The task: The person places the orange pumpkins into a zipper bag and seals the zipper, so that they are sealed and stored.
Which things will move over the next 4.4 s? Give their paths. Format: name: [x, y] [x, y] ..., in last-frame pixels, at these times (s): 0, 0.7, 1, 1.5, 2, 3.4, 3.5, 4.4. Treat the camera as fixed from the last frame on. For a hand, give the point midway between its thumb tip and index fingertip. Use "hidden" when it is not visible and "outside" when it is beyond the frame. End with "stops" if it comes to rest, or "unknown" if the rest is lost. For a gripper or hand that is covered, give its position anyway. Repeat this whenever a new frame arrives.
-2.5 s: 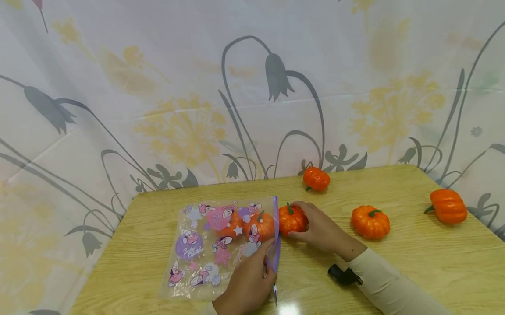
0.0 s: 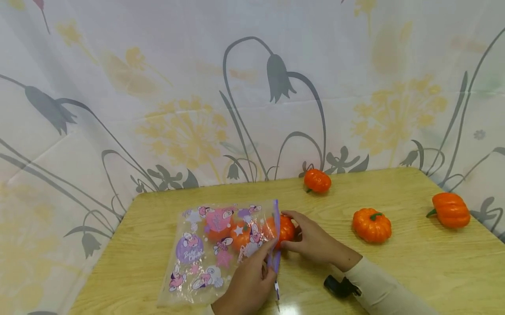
orange toy pumpkin: [279, 229] [276, 230] [274, 230] [272, 228] [269, 228] [265, 225] stops
right hand: [282, 226] [283, 225] [283, 225] [284, 227] [286, 230] [281, 228] [281, 228] [292, 218]

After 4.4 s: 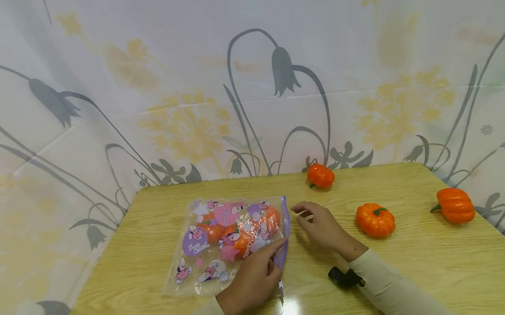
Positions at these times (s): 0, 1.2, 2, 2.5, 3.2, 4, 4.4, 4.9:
orange toy pumpkin: [320, 176] [317, 174] [318, 175] [319, 175] [318, 181] [314, 194] [309, 201] [301, 215]
right hand: [295, 213] [306, 180] [310, 176] [311, 177] [312, 180] [310, 192] [307, 196] [301, 205]

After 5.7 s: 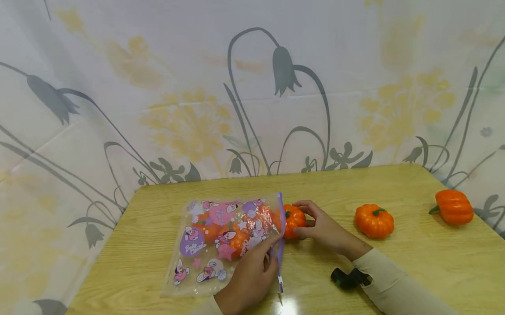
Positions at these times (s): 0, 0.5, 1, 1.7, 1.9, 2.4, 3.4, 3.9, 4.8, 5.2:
clear printed zipper bag: [226, 245] [226, 246] [226, 247] [227, 248] [227, 248] [228, 248] [227, 247] [227, 247] [224, 239] [222, 230]
orange toy pumpkin: [256, 216] [256, 216] [256, 216] [256, 216] [256, 216] [256, 216] [256, 216] [256, 216] [236, 212] [232, 205]
orange toy pumpkin: [291, 221] [288, 224] [286, 226] [279, 224] [278, 224] [276, 223] [274, 221] [270, 220] [266, 216] [262, 209]
orange toy pumpkin: [234, 240] [234, 240] [234, 240] [234, 240] [234, 240] [234, 240] [234, 240] [234, 240] [228, 241] [226, 232]
orange toy pumpkin: [207, 230] [207, 230] [207, 230] [207, 230] [207, 230] [207, 230] [207, 230] [207, 230] [205, 227] [204, 218]
left hand: [283, 243] [283, 243] [282, 242] [285, 245] [285, 246] [287, 247] [286, 247] [287, 247] [280, 246] [272, 242]

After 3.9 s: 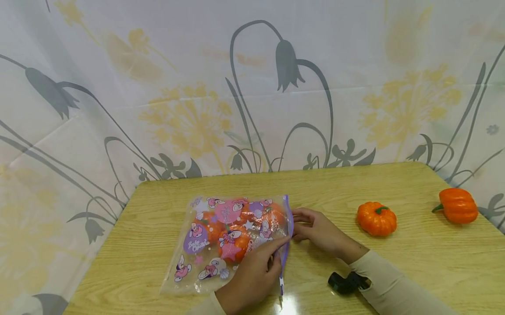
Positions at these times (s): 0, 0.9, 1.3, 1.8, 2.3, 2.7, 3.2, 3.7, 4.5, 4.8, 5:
clear printed zipper bag: [229, 243] [226, 235] [224, 227] [224, 218] stops
orange toy pumpkin: [244, 213] [238, 208] [235, 201] [233, 195] stops
orange toy pumpkin: [272, 217] [267, 213] [264, 206] [262, 201] stops
orange toy pumpkin: [376, 219] [376, 219] [376, 219] [376, 219] [376, 219] [375, 219] [374, 218] [362, 219] [335, 225] [328, 226] [325, 227]
orange toy pumpkin: [234, 243] [230, 237] [228, 229] [225, 221] stops
orange toy pumpkin: [210, 228] [207, 223] [205, 215] [205, 207] stops
left hand: [289, 244] [282, 243] [274, 239] [266, 237] [269, 239] stops
right hand: [289, 219] [295, 215] [297, 213] [316, 209] [353, 211] [363, 214] [364, 216] [353, 217] [327, 223] [321, 225] [320, 226]

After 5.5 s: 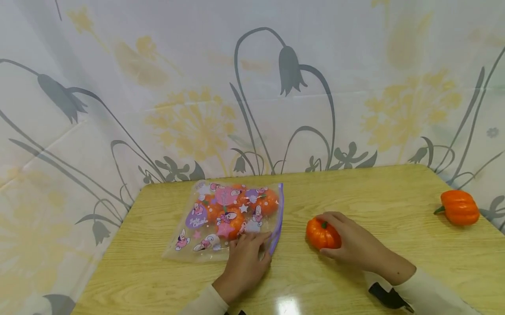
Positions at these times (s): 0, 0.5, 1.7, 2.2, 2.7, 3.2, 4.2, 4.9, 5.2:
clear printed zipper bag: [229, 220] [228, 220] [228, 221] [228, 222] [231, 222] [232, 224] [234, 225] stops
orange toy pumpkin: [324, 233] [316, 233] [294, 225] [292, 227] stops
left hand: [274, 242] [274, 243] [273, 242] [274, 241] [277, 243] [280, 243] [282, 244] stops
right hand: [319, 234] [311, 231] [291, 222] [290, 224] stops

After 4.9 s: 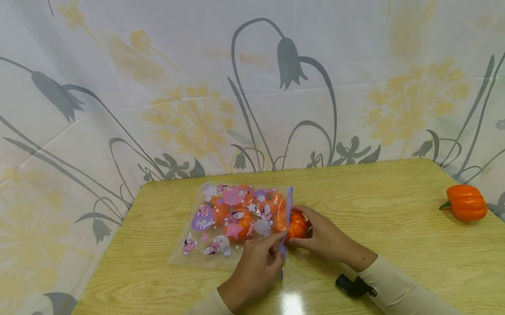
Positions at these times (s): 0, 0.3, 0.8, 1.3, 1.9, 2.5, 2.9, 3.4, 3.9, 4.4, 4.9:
orange toy pumpkin: [292, 225] [291, 224] [291, 225] [292, 226] [291, 228] [289, 228] [285, 231] [282, 231] [280, 232] [276, 233] [275, 233]
left hand: [287, 242] [288, 243] [291, 244] [290, 243] [292, 245] [286, 258] [281, 257] [282, 255] stops

